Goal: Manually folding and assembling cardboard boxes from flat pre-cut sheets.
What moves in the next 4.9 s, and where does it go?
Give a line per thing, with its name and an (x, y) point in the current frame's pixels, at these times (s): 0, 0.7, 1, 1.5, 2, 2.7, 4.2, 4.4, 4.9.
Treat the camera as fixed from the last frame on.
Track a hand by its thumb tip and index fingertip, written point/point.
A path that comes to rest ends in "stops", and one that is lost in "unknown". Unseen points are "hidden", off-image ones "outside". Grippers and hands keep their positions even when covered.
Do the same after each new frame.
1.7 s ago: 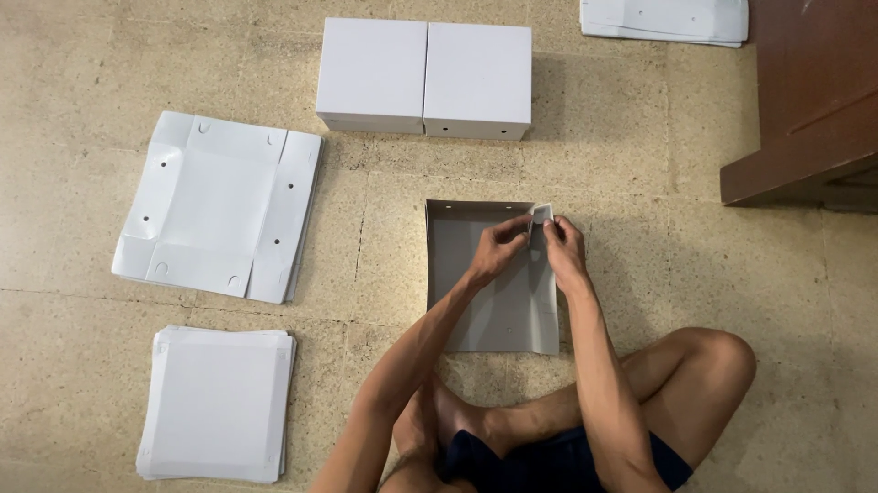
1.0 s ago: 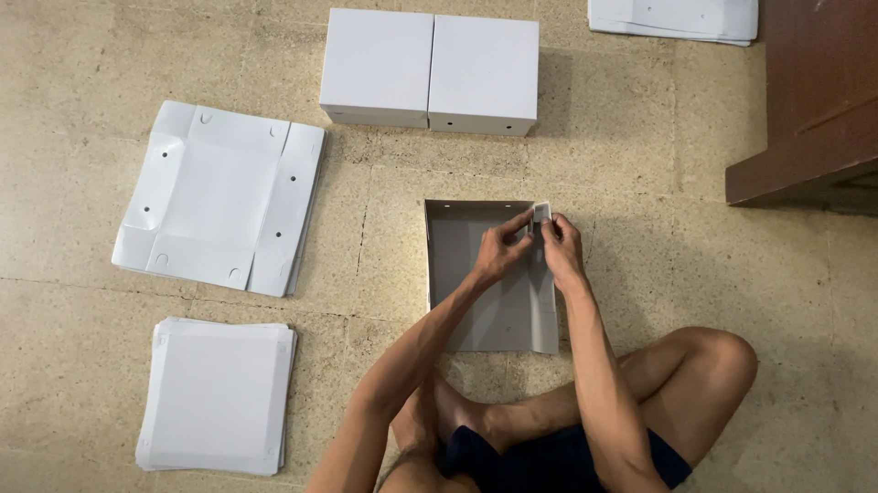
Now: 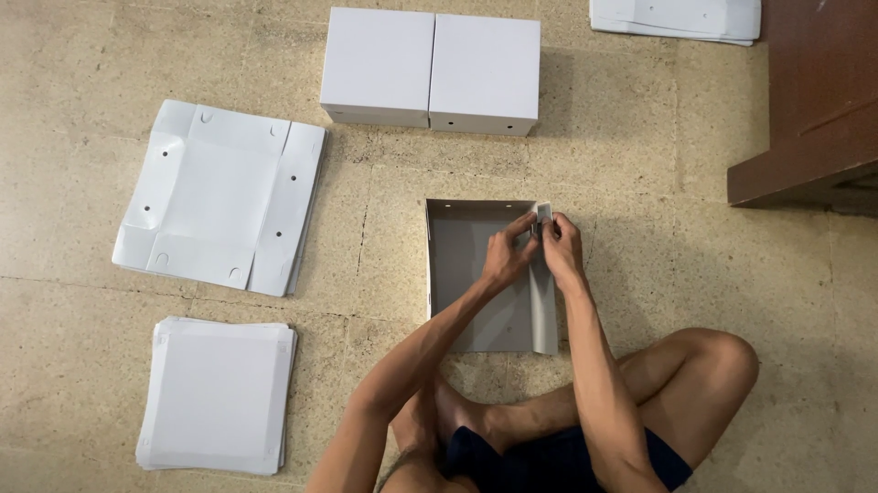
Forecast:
left hand: (536, 237)/(537, 211) (533, 221)/(534, 213) (530, 213)/(527, 207) (525, 212)/(526, 208) (522, 215)/(520, 216) (517, 220)/(517, 217) stops
right hand: (547, 220)/(538, 224) (540, 220)/(533, 233) (538, 216)/(526, 224) (532, 214)/(526, 229) stops

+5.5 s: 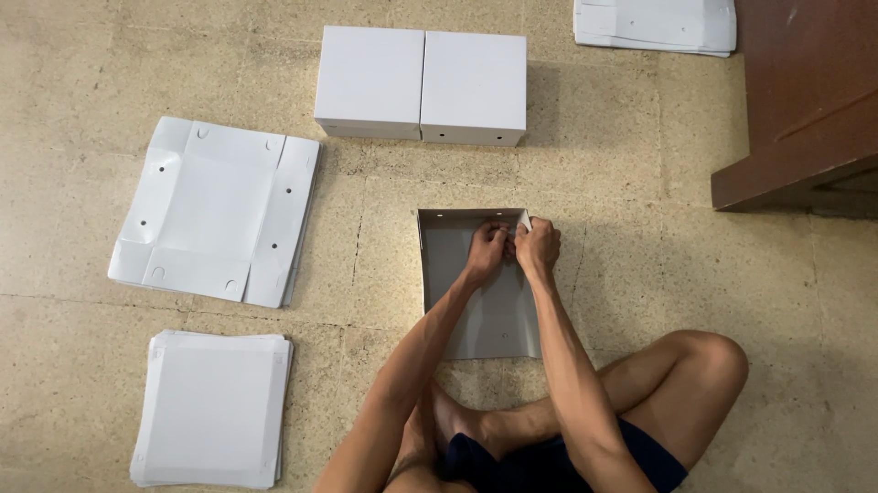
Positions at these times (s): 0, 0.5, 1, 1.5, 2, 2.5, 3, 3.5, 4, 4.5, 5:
partly folded cardboard box: (480, 285) (481, 280) (484, 275) (474, 260) (465, 272) (496, 270) (501, 265) (488, 270) (475, 271) stops
left hand: (504, 228)/(509, 226) (508, 230)/(513, 228) (520, 232)/(522, 228) (530, 242)/(531, 245) (524, 308)/(517, 316) (486, 340)/(474, 340) (474, 292)/(466, 279) (435, 326)/(431, 336) (418, 328)/(411, 339) stops
right hand: (522, 227)/(523, 237) (526, 211)/(520, 206) (538, 211)/(528, 201) (553, 242)/(548, 232) (526, 311)/(535, 304) (464, 375)/(475, 360) (566, 327)/(572, 311) (543, 311)/(547, 307) (533, 314)/(533, 309) (534, 312)/(532, 307) (523, 321)/(530, 314)

